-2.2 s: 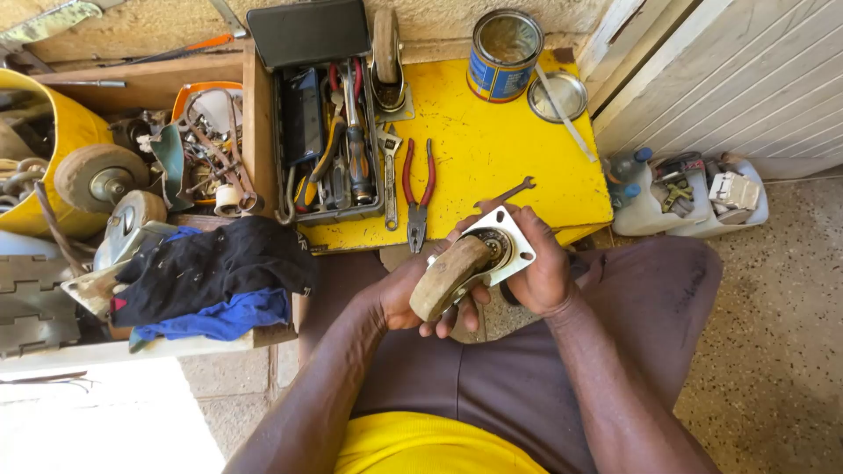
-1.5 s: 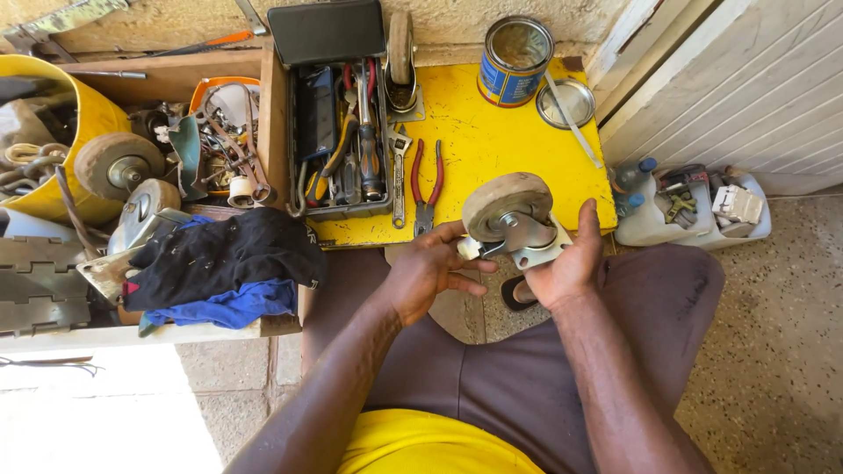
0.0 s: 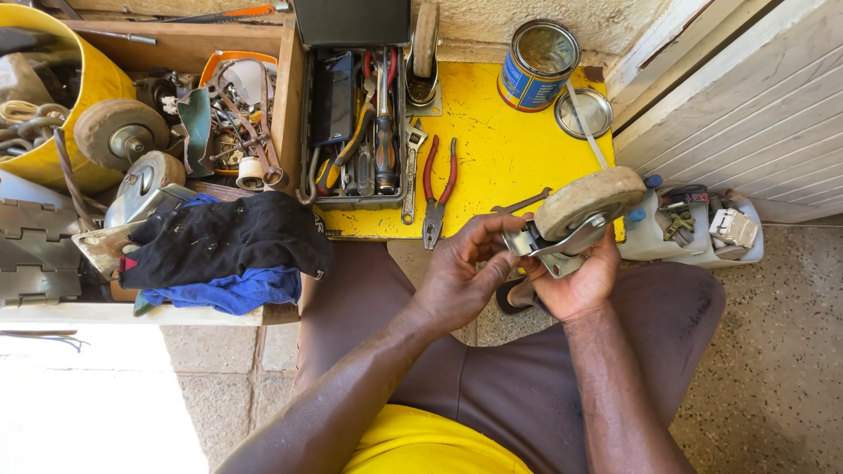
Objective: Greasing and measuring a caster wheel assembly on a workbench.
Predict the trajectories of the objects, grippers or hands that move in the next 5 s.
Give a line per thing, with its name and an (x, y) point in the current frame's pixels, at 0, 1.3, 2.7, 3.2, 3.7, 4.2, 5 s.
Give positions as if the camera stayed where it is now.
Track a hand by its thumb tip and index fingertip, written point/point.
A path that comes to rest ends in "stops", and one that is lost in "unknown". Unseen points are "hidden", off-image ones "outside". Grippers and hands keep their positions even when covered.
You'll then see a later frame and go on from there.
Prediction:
swivel caster wheel with metal plate: (574, 221) (550, 219) (533, 209) (499, 231) (456, 264) (461, 278) (463, 272)
long thin white LED strip: (587, 126) (587, 126) (587, 126) (587, 126) (587, 126) (597, 138) (747, 107)
left hand: (515, 257)/(524, 222) (491, 252)/(511, 226) (479, 221)/(449, 185) (466, 202)/(511, 206) (426, 227)/(477, 244) (443, 245)/(482, 266) (437, 235)/(482, 255)
right hand: (612, 206)/(562, 210) (592, 210)/(537, 217) (593, 214)/(528, 213) (571, 219)/(519, 220) (634, 167)/(631, 176) (601, 151)/(607, 154) (705, 98)/(696, 91)

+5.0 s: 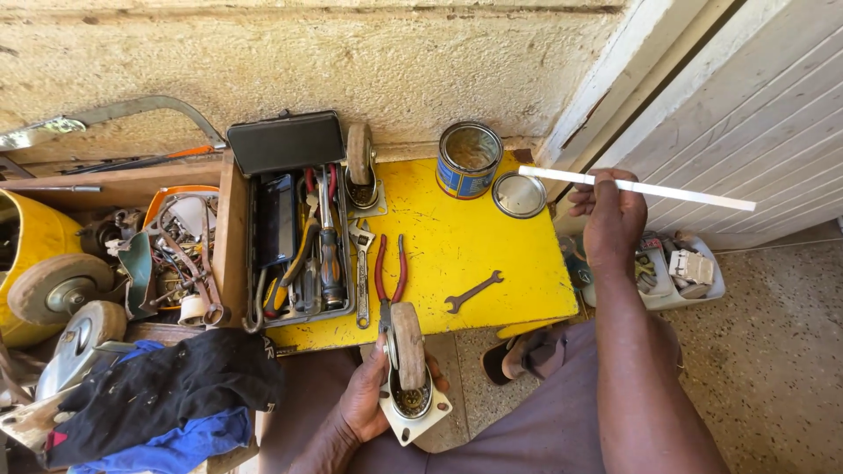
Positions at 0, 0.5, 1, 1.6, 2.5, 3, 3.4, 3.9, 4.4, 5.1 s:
swivel caster wheel with metal plate: (408, 371) (405, 376) (406, 360) (408, 364) (397, 352) (394, 363) (389, 365) (386, 367) (388, 367) (407, 373)
long thin white LED strip: (636, 188) (539, 152) (528, 160) (544, 150) (570, 417) outside outside outside outside outside
left hand: (376, 337)/(427, 348) (377, 347)/(423, 362) (380, 340)/(432, 348) (383, 343)/(434, 351) (354, 330)/(414, 327) (356, 339)/(416, 344) (353, 341)/(414, 345) (349, 344)/(412, 347) (351, 345)/(414, 347) (368, 348)/(427, 346)
right hand: (602, 179)/(594, 173) (512, 149)/(514, 131) (500, 155)/(501, 140) (507, 154)/(501, 145) (556, 406)/(533, 390) (481, 449)/(473, 424) (458, 454)/(454, 432) outside/(433, 452) (462, 470)/(454, 450) (475, 446)/(467, 428)

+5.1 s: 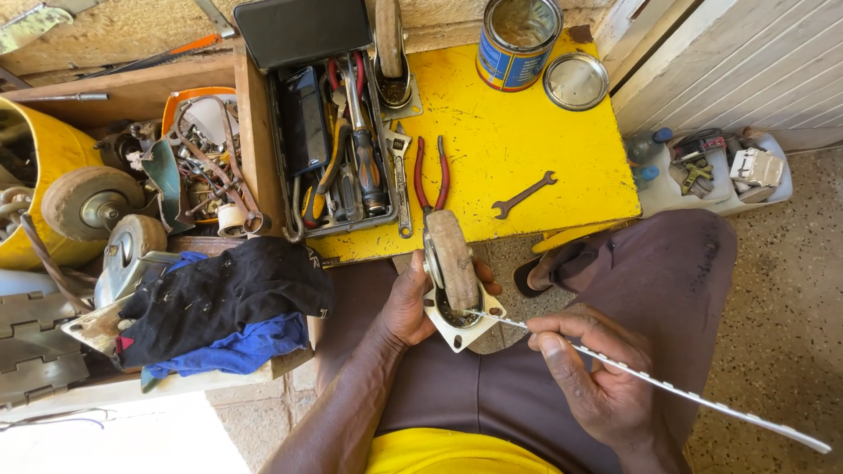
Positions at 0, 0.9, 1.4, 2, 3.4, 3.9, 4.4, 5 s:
swivel caster wheel with metal plate: (456, 279) (460, 277) (450, 270) (444, 256) (442, 251) (448, 260) (438, 260) (438, 250)
long thin white LED strip: (645, 378) (634, 393) (607, 385) (612, 391) (554, 385) (586, 396) (640, 378) (563, 387)
left hand: (413, 255)/(474, 252) (423, 265)/(470, 251) (409, 260)/(463, 243) (408, 252)/(441, 232) (412, 250)/(436, 248) (420, 265)/(437, 248) (389, 247)/(449, 233) (395, 243)/(446, 226)
right hand: (543, 346)/(533, 329) (536, 353)/(529, 336) (530, 350)/(523, 327) (544, 355)/(544, 333) (504, 341)/(505, 322) (522, 353)/(525, 333) (559, 344)/(549, 327) (506, 345)/(508, 323)

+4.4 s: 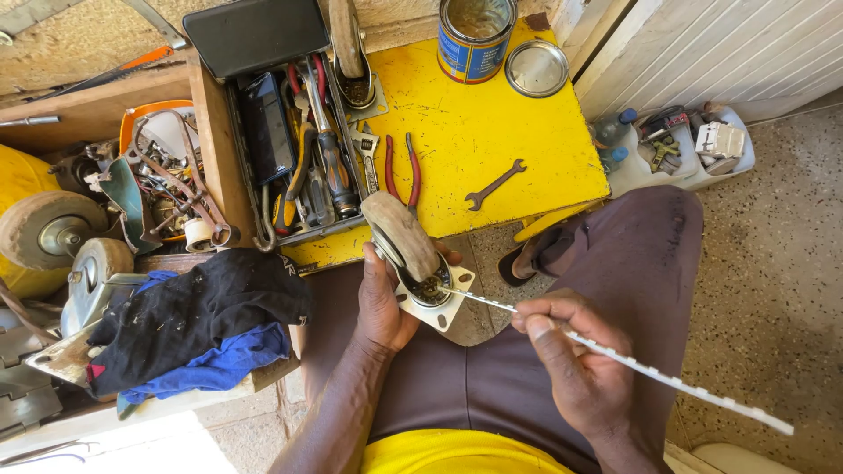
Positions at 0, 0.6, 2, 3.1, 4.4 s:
long thin white LED strip: (614, 357) (541, 372) (516, 378) (609, 369) (512, 390)
left hand: (362, 249)/(422, 230) (367, 244)/(419, 223) (375, 244)/(414, 229) (395, 261)/(417, 242) (359, 257)/(427, 250)
right hand: (534, 331)/(524, 314) (483, 336)/(483, 314) (469, 337)/(461, 312) (510, 328)/(505, 314) (465, 364)/(462, 340)

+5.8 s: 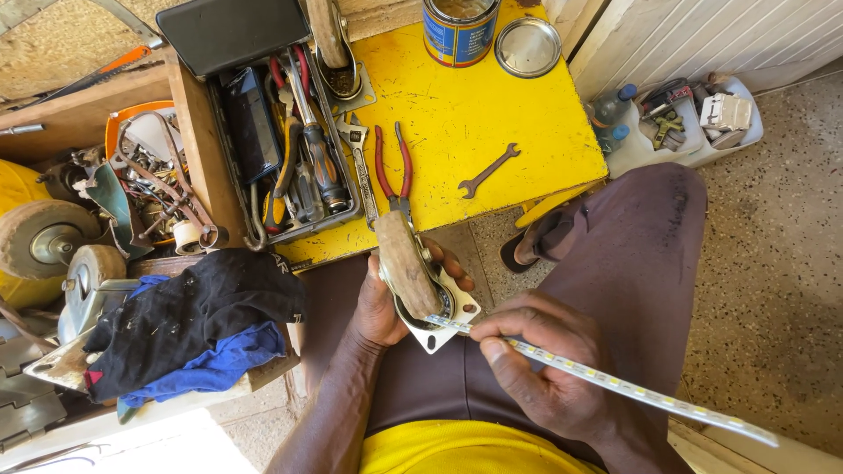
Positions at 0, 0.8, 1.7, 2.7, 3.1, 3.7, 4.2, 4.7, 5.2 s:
swivel caster wheel with metal plate: (416, 279) (428, 264) (409, 240) (416, 241) (416, 241) (411, 241) (410, 242) (411, 253) (408, 260)
long thin white LED strip: (595, 378) (590, 379) (538, 371) (586, 366) (550, 366) (530, 375) (594, 355) (596, 373) (594, 314)
left hand: (371, 266)/(439, 254) (389, 253)/(435, 227) (370, 236)/(408, 225) (385, 242)/(408, 236) (379, 238)/(411, 231) (373, 239)/(411, 233) (373, 242)/(406, 232) (368, 256)/(403, 228) (356, 253)/(417, 230)
right hand: (488, 351)/(477, 338) (508, 346)/(502, 333) (485, 341)/(482, 318) (509, 323)/(505, 303) (479, 325)/(472, 305) (476, 333)/(470, 307) (508, 313)/(501, 296) (499, 331)/(493, 316) (537, 301)/(511, 299)

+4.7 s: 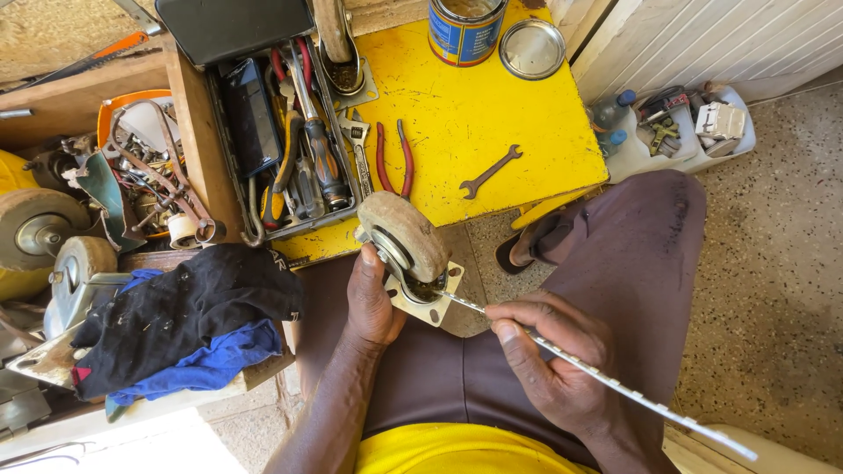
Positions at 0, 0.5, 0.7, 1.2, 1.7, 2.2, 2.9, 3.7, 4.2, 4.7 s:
swivel caster wheel with metal plate: (408, 253) (406, 260) (394, 263) (392, 262) (396, 267) (404, 269) (430, 270) (446, 282) (448, 282) (431, 270)
long thin white LED strip: (595, 374) (593, 316) (599, 321) (540, 383) (585, 391) (601, 381) (632, 353) (626, 322) (624, 312) (601, 361)
left hand: (366, 255)/(401, 228) (354, 252)/(415, 229) (341, 255)/(409, 239) (340, 251)/(412, 244) (347, 259)/(415, 247) (354, 260)/(421, 243) (394, 263)/(425, 258) (415, 269)/(444, 260) (417, 269)/(447, 260) (395, 264)/(426, 253)
right hand: (499, 332)/(493, 317) (536, 303)/(509, 300) (540, 312)/(518, 295) (473, 356)/(466, 333) (489, 360)/(479, 347) (494, 343)/(484, 327) (502, 332)/(504, 317) (506, 331)/(502, 319) (501, 324)/(499, 315) (501, 337)/(499, 329)

